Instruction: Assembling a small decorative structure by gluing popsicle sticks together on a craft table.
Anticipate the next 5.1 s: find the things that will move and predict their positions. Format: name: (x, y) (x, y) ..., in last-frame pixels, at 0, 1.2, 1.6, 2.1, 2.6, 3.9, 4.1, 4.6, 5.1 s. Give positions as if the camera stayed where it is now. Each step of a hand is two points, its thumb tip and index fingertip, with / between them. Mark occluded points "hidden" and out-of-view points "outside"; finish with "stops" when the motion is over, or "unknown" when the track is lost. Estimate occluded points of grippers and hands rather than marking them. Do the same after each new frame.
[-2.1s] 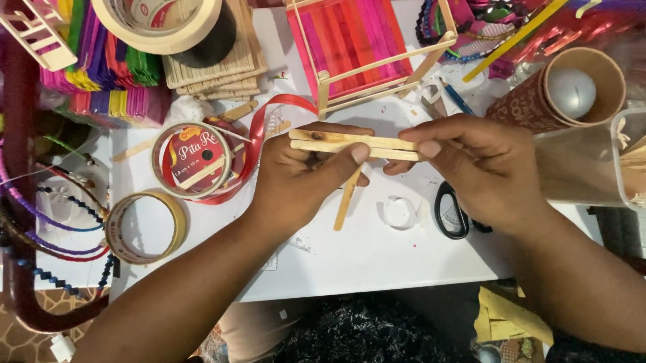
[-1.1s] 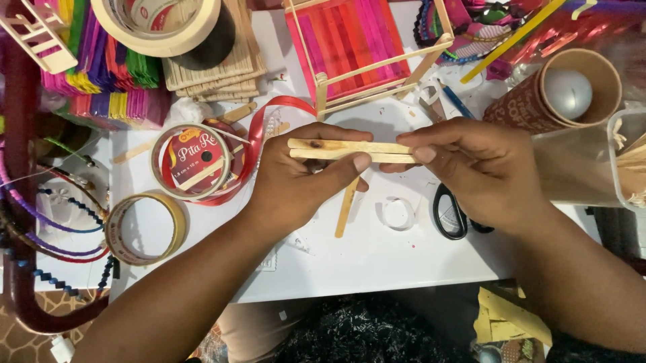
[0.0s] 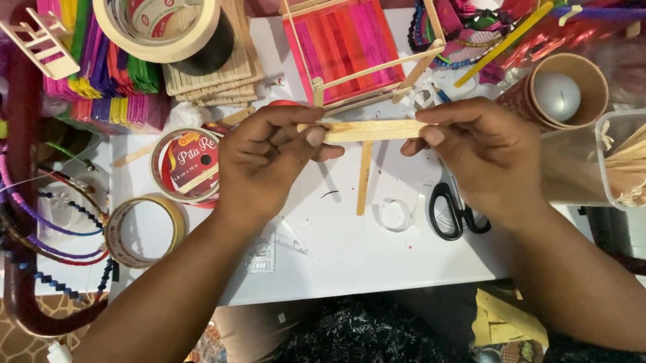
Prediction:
popsicle stick panel with crosspiece: (365, 131) (353, 151) (344, 153) (334, 150) (341, 165) (341, 180) (340, 180) (344, 178) (348, 173)
wooden popsicle stick: hidden hidden hidden hidden outside (228, 148) stops
left hand: (316, 136)/(318, 119) (348, 166)/(351, 117) (344, 159)/(334, 158) (344, 162)/(339, 144) (345, 168)/(339, 145) (337, 177)/(341, 160) (339, 181)/(343, 167) (344, 176)/(347, 169) (342, 175)/(349, 156)
right hand: (427, 139)/(422, 118) (553, 162)/(553, 119) outside (612, 149)/(618, 140) outside (456, 155)/(449, 118) outside outside (540, 210)/(570, 227)

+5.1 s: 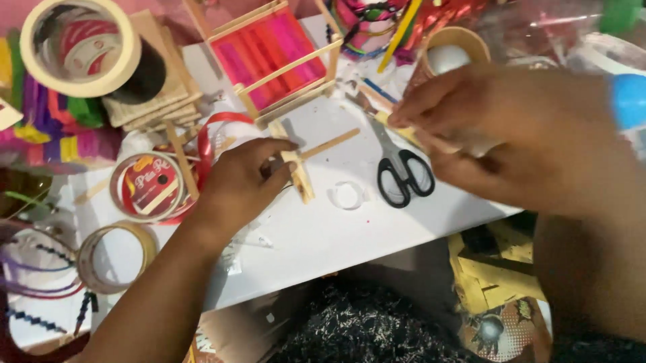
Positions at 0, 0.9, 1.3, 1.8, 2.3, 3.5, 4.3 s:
wooden popsicle stick: (429, 138) (302, 150) (303, 156) (300, 155) (301, 157) stops
left hand: (288, 166)/(294, 149) (276, 176)/(279, 148) (276, 176)/(283, 151) (287, 177)/(288, 147) (287, 178)/(287, 148) (286, 178)/(288, 149) (288, 178)/(288, 153)
right hand: (444, 155)/(469, 164) (328, 181)/(313, 178) (326, 182)/(315, 179) (313, 168)/(315, 171) (315, 173)/(315, 177) (310, 159)/(298, 151) (303, 159)/(295, 153)

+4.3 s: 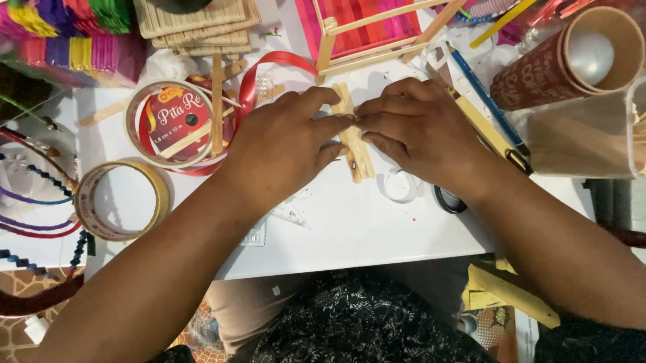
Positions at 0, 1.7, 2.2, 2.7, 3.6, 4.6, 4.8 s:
wooden popsicle stick: hidden hidden hidden hidden outside (376, 126) (373, 128)
left hand: (339, 150)/(346, 121) (355, 124)/(344, 123) (358, 134)/(351, 127) (360, 136)/(353, 127) (363, 132)/(356, 126) (356, 126)/(345, 127) (358, 122)/(345, 130)
right hand: (363, 132)/(356, 123) outside outside outside outside (390, 168)/(387, 160) (387, 174)/(385, 163)

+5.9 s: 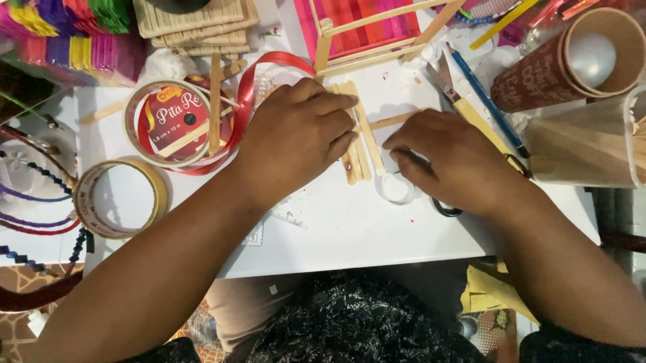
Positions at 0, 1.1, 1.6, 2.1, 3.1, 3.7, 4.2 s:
left hand: (354, 125)/(345, 129) (354, 126)/(347, 128) (353, 125)/(347, 127) (353, 129)/(356, 122) (358, 138)/(356, 131) (356, 134)/(350, 134) (333, 145)/(351, 128)
right hand: (395, 158)/(387, 150) (380, 140)/(375, 132) (375, 140)/(370, 132) (375, 142)/(367, 131) (373, 149)/(364, 129) (442, 149)/(417, 150) outside

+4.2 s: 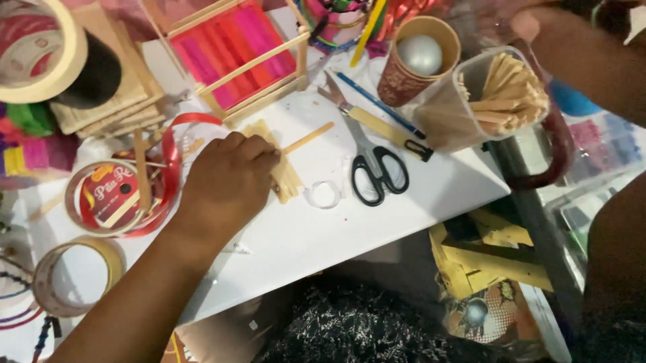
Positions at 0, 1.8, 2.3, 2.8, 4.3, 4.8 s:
wooden popsicle stick: hidden hidden (311, 121) (291, 139) (293, 153) (293, 152)
left hand: (262, 174)/(273, 156) (268, 169)/(275, 155) (280, 156)/(273, 158) (281, 151)/(272, 148) (279, 147)/(281, 142) (275, 151)/(276, 149)

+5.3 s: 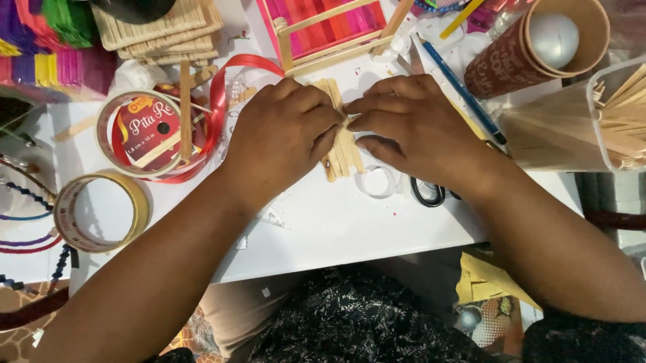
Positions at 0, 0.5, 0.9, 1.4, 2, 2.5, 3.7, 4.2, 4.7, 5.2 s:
wooden popsicle stick: hidden hidden hidden hidden hidden hidden (457, 103) (364, 110) (360, 118) (357, 117)
curled white paper strip: (376, 180) (376, 180) (376, 180) (379, 183) (446, 97) hidden hidden hidden hidden hidden
left hand: (338, 120)/(340, 120) (337, 121)/(334, 127) (350, 137)/(333, 129) (326, 126)/(324, 134) (319, 137)/(330, 132) (324, 143)/(340, 124) (322, 136)/(346, 121) (325, 137)/(346, 120) (328, 138)/(351, 114) (324, 138)/(347, 114)
right hand: (359, 139)/(351, 126) (363, 142)/(353, 139) (370, 181)/(372, 170) (395, 180)/(387, 178) (488, 107)/(473, 71) outside (502, 132)/(506, 131) (373, 145)/(378, 139) (370, 167)/(374, 150) (367, 168)/(369, 150)

